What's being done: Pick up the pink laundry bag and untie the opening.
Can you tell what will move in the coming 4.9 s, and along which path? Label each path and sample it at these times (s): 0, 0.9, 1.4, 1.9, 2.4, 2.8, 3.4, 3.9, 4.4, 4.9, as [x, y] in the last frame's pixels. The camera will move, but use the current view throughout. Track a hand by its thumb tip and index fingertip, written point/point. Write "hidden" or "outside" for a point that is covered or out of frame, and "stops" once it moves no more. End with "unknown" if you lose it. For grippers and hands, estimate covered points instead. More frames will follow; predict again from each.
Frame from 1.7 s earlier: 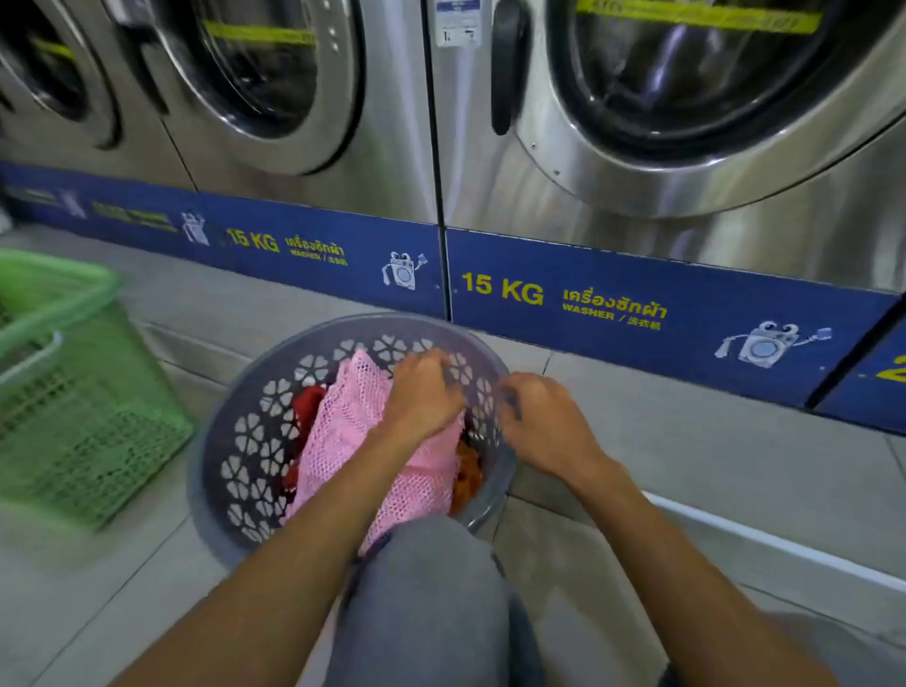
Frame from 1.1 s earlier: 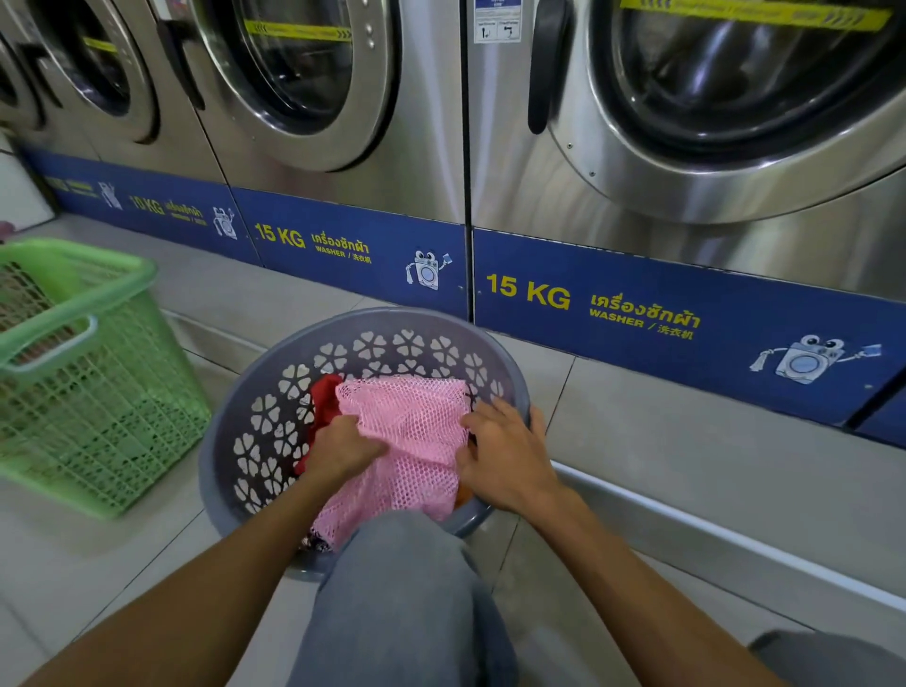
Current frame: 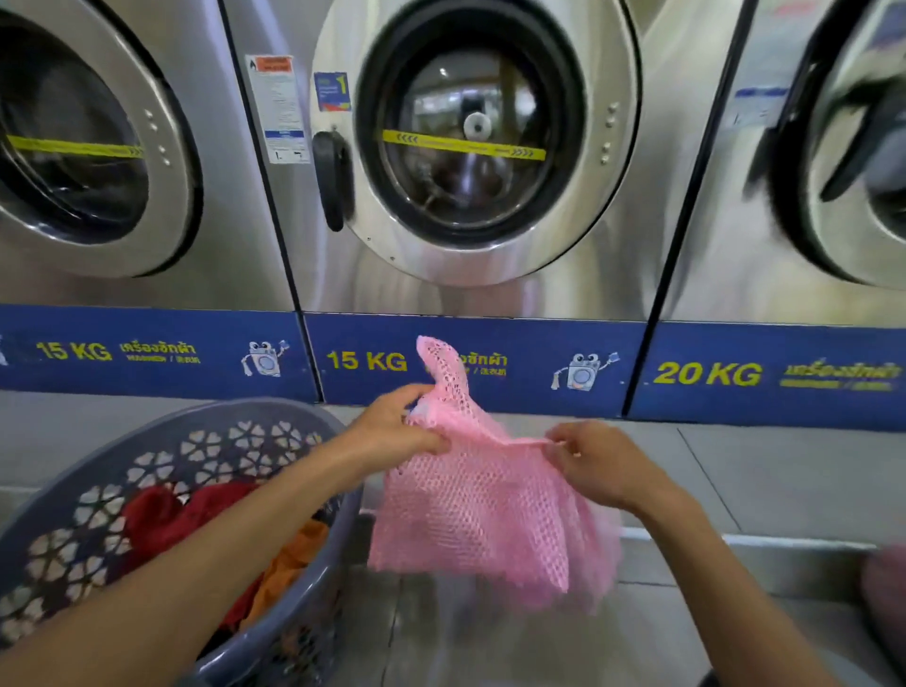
pink mesh laundry bag: [488, 496] [429, 549] [419, 522] [464, 550] [437, 495] [448, 536] [472, 567] [467, 560] [442, 546] [453, 587]
left hand: [449, 445]/[450, 401] [433, 434]/[462, 414] [402, 392]/[430, 377] [480, 464]/[474, 440] [398, 375]/[406, 365] [446, 450]/[457, 427] [454, 442]/[453, 455] [460, 494]/[449, 482] [461, 470]/[452, 453] [418, 472]/[406, 449]
right hand: [547, 446]/[542, 456] [448, 440]/[458, 461] [466, 487]/[475, 496] [470, 447]/[475, 459] [549, 562]/[553, 566] [506, 456]/[509, 483] [483, 427]/[475, 442] [524, 439]/[512, 458] [514, 460]/[511, 450] [440, 503]/[439, 511]

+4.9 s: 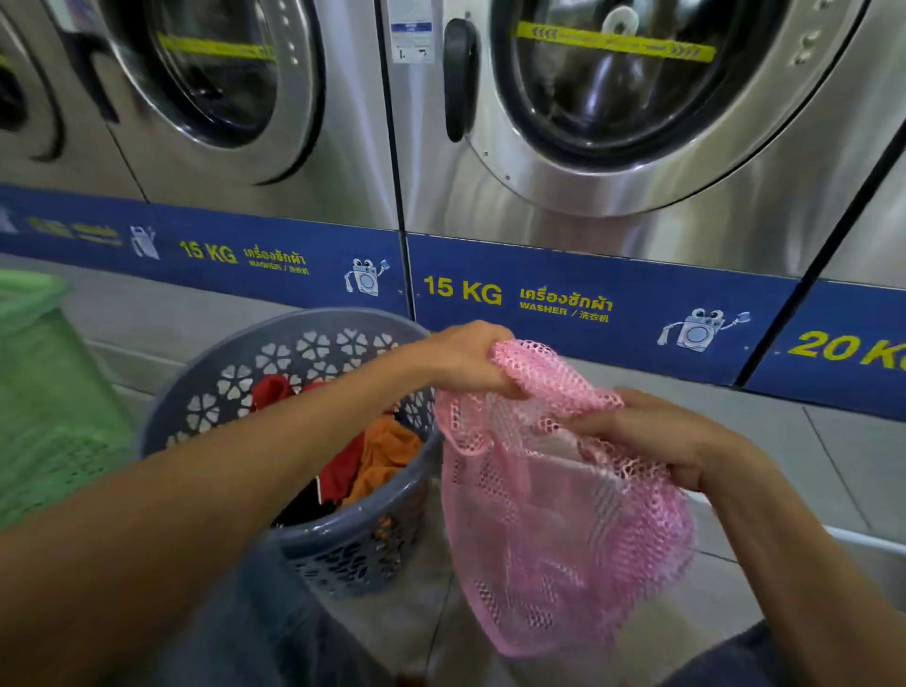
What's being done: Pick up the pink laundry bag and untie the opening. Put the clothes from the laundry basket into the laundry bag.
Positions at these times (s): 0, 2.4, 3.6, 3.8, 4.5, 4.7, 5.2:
pink mesh laundry bag: [555, 510] [553, 468] [575, 471] [599, 419] [528, 493] [518, 492] [511, 489]
orange garment: [382, 453] [455, 424] [549, 476] [562, 484] [494, 511] stops
large red garment: [314, 432] [314, 432] [314, 432] [314, 432] [314, 432] [314, 425] [338, 406]
left hand: [529, 396]/[516, 373] [491, 443]/[466, 416] unknown
right hand: [552, 428]/[547, 437] [559, 360]/[548, 380] [530, 385]/[514, 405] [645, 327]/[619, 348] [539, 409]/[531, 424] [518, 411]/[510, 425] [513, 400]/[509, 411]

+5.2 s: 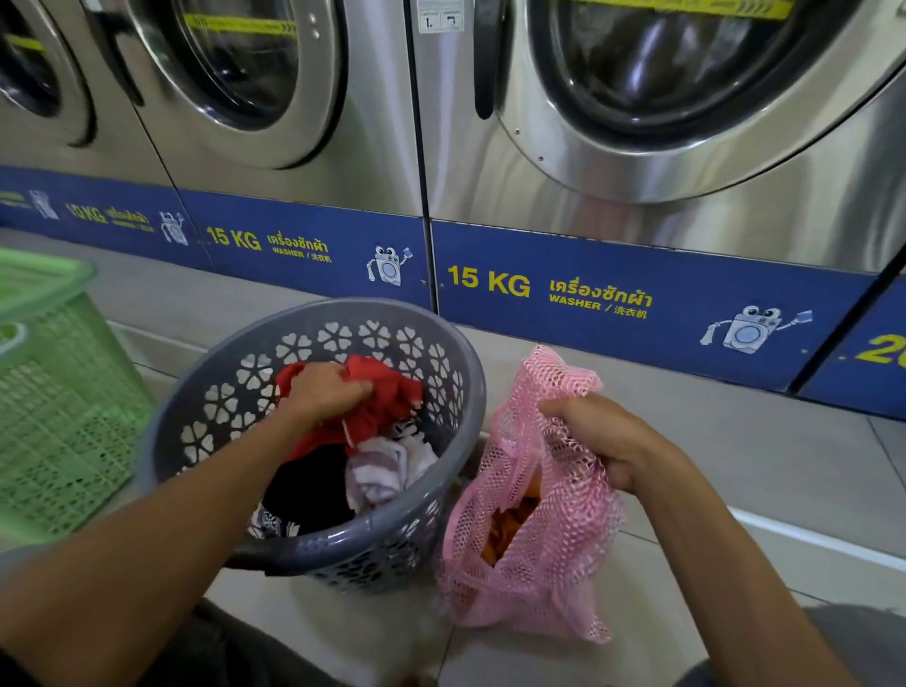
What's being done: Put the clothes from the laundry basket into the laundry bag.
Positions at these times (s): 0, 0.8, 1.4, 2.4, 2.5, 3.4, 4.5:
pink mesh laundry bag: [535, 503] [545, 512] [534, 503] [549, 549] [551, 554] [611, 489] [600, 535]
large red garment: [354, 402] [380, 456] [383, 421] [518, 401] [547, 411] [531, 551] [582, 536]
left hand: [368, 390]/[353, 400] [389, 493]/[383, 406] [393, 390]/[389, 363] [509, 364]/[512, 330] [537, 379]/[539, 345] [565, 539]/[560, 526] [560, 469]/[542, 440]
right hand: [540, 406]/[535, 417] [556, 409]/[550, 426] [537, 401]/[531, 411] [566, 350]/[554, 387] [591, 353]/[581, 360] [624, 365]/[597, 384] [631, 383]/[625, 334]

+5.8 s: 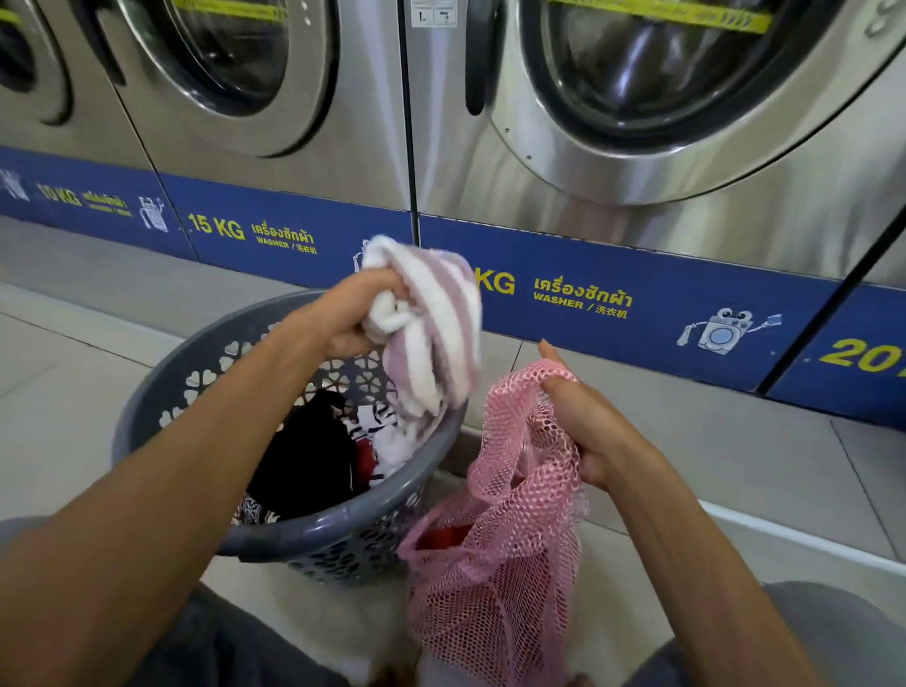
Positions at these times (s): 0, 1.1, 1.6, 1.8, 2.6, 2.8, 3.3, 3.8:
pink mesh laundry bag: [503, 531] [532, 569] [551, 528] [532, 547] [484, 553] [482, 546] [501, 546] [511, 544]
white and lilac striped cloth: [425, 326] [505, 464] [480, 516] [471, 533] stops
black garment: [304, 460] [304, 460] [304, 460] [304, 460] [322, 464] [323, 471] [336, 395] [416, 456]
left hand: [412, 302]/[425, 295] [557, 451]/[569, 449] unknown
right hand: [531, 376]/[538, 341] [595, 376]/[570, 359] [578, 373]/[572, 333] [573, 371]/[580, 331] [449, 402]/[461, 352] [449, 398]/[459, 353] [506, 378]/[510, 339] [547, 369]/[552, 332]

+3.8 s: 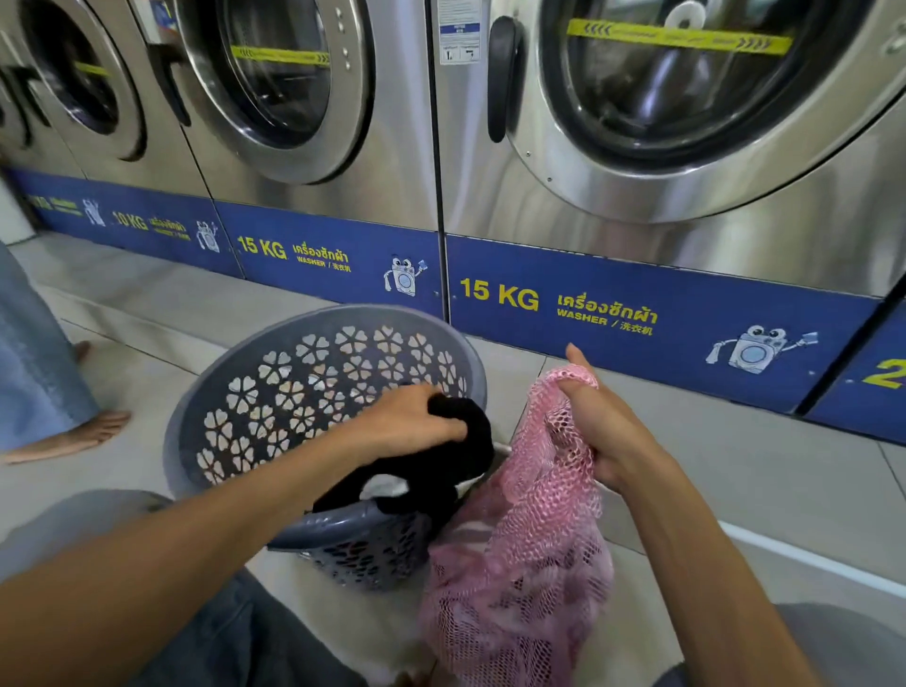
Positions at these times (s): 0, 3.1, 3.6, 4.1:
pink mesh laundry bag: [524, 552] [557, 569] [540, 551] [533, 527]
black garment: [432, 460] [536, 519] stops
left hand: [467, 429]/[450, 423] [552, 453]/[547, 457] [434, 437]/[432, 445] [428, 464]/[421, 457]
right hand: [561, 381]/[568, 346] [604, 399]/[588, 426] [553, 387]/[546, 414] [547, 386]/[544, 401]

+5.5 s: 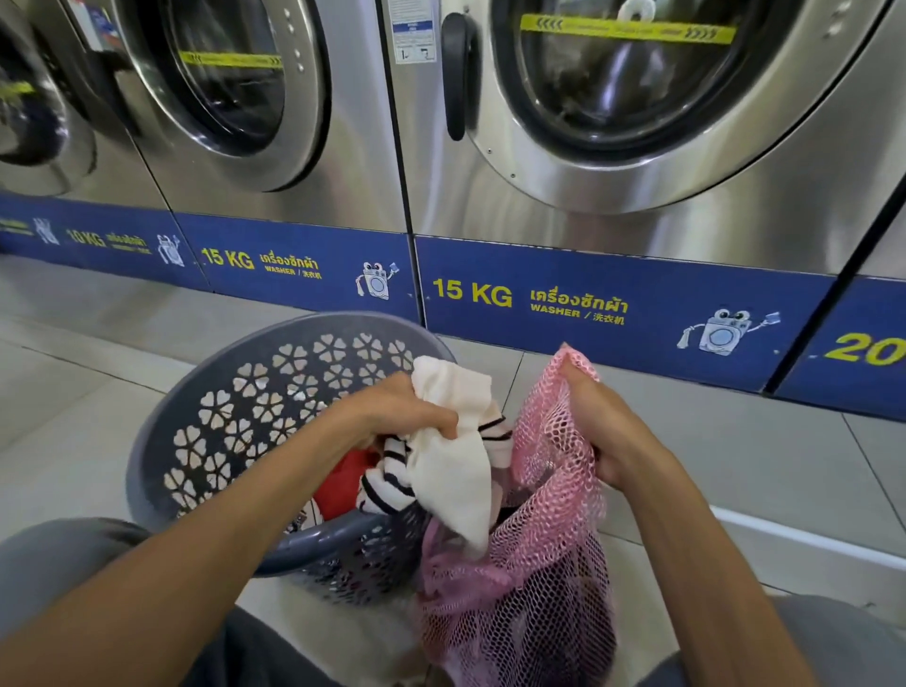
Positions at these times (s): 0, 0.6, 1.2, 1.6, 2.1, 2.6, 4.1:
pink mesh laundry bag: [524, 550] [528, 558] [531, 598] [573, 559] [567, 577] [538, 575] [524, 556]
white garment with black stripes: [443, 453] [450, 443] [549, 418] [565, 551] [570, 538] [529, 507] [529, 507]
small red garment: [344, 484] [344, 484] [344, 484] [344, 484] [344, 484] [344, 484] [394, 395]
left hand: [460, 434]/[447, 414] [472, 415]/[464, 408] [512, 384]/[540, 385] [612, 540]/[599, 520] [610, 579]/[550, 515] [526, 483]/[550, 478] [371, 357]/[380, 352]
right hand: [565, 359]/[556, 380] [576, 352]/[562, 362] [587, 371]/[572, 384] [616, 359]/[609, 346] [601, 406]/[594, 429] [551, 379]/[549, 412] [536, 365]/[536, 380]

